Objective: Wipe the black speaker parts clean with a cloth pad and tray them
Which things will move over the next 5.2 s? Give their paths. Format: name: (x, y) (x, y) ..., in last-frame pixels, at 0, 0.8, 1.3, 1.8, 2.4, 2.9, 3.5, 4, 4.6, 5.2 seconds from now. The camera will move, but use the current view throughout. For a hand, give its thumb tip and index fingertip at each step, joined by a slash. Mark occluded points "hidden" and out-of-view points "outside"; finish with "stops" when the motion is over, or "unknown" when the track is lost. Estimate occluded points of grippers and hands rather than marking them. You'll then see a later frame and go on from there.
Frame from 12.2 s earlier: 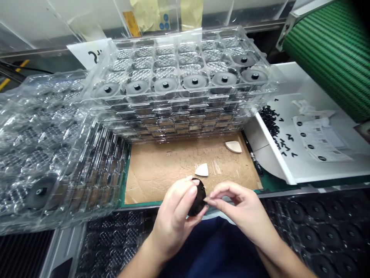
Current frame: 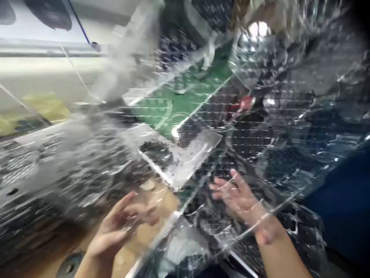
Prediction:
black oval speaker part: (71, 267) (71, 267) (71, 267) (71, 267) (71, 267) (71, 267) (71, 267) (71, 267) (68, 277) outside
clear plastic blister tray: (237, 131) (274, 162) (221, 173) (184, 176) (299, 173) (260, 227) (260, 222) (254, 215) (211, 210) (211, 210)
left hand: (130, 226)/(142, 191) outside/(164, 206) (97, 275)/(145, 200) (145, 214)/(145, 192) (181, 232)/(185, 213) (150, 249)/(157, 239) (148, 241)/(153, 235) (132, 255)/(139, 249) outside outside
right hand: (264, 237)/(231, 176) (289, 222)/(272, 197) (277, 206)/(263, 189) (226, 193)/(228, 173) (292, 177)/(292, 163) (256, 207)/(256, 204) (255, 205)/(253, 201) (251, 209)/(251, 203) outside outside

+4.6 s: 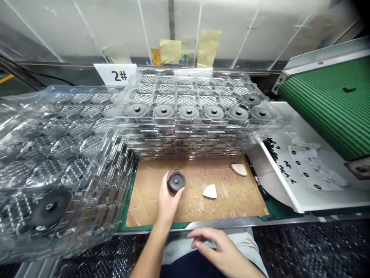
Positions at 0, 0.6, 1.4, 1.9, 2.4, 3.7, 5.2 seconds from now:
black oval speaker part: (176, 181) (186, 219) (183, 205) (191, 198) (204, 200) (203, 247) (198, 215)
white wedge-shaped cloth pad: (210, 192) (210, 192) (209, 191) (214, 190) (209, 214) hidden (203, 209)
left hand: (184, 187)/(169, 172) (171, 234)/(175, 198) (175, 208)/(180, 194) (190, 199)/(188, 186) (215, 211)/(209, 193) (207, 226)/(211, 206) (207, 216)/(201, 195)
right hand: (195, 237)/(188, 231) (191, 211)/(193, 236) (213, 192)/(211, 184) (211, 191)/(206, 187) (219, 210)/(205, 203) (216, 218)/(197, 210) (210, 214)/(197, 210)

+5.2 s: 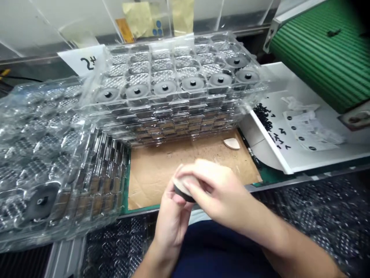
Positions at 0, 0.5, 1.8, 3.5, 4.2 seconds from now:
black oval speaker part: (184, 192) (195, 186) (178, 185) (212, 227) (209, 207)
white wedge-shaped cloth pad: (182, 185) (206, 202) (191, 195) hidden (217, 180)
left hand: (187, 191)/(185, 173) (200, 191)/(191, 170) (174, 192)/(171, 172) (209, 200)/(220, 205) (197, 211)/(212, 186)
right hand: (186, 188)/(174, 187) (202, 190)/(189, 189) (196, 183)/(188, 184) (208, 211)/(194, 219) (219, 181)/(214, 176)

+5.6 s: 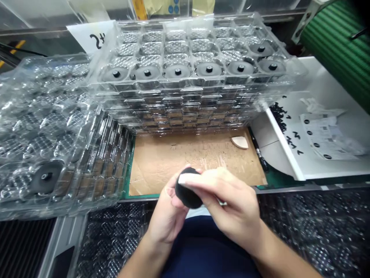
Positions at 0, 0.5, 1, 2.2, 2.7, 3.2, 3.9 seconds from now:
black oval speaker part: (189, 189) (186, 179) (191, 178) (207, 189) (204, 189) (201, 189) (183, 188)
white wedge-shaped cloth pad: (187, 179) (220, 172) (191, 195) (199, 195) (206, 176) (211, 163) (192, 211)
left hand: (182, 196)/(187, 169) (180, 185)/(185, 165) (192, 187)/(192, 168) (212, 207)/(212, 180) unknown
right hand: (212, 189)/(199, 183) (216, 171)/(210, 163) (202, 190)/(186, 183) (231, 202)/(206, 200) (220, 195)/(200, 202) (211, 172)/(197, 170) (188, 200)/(176, 198)

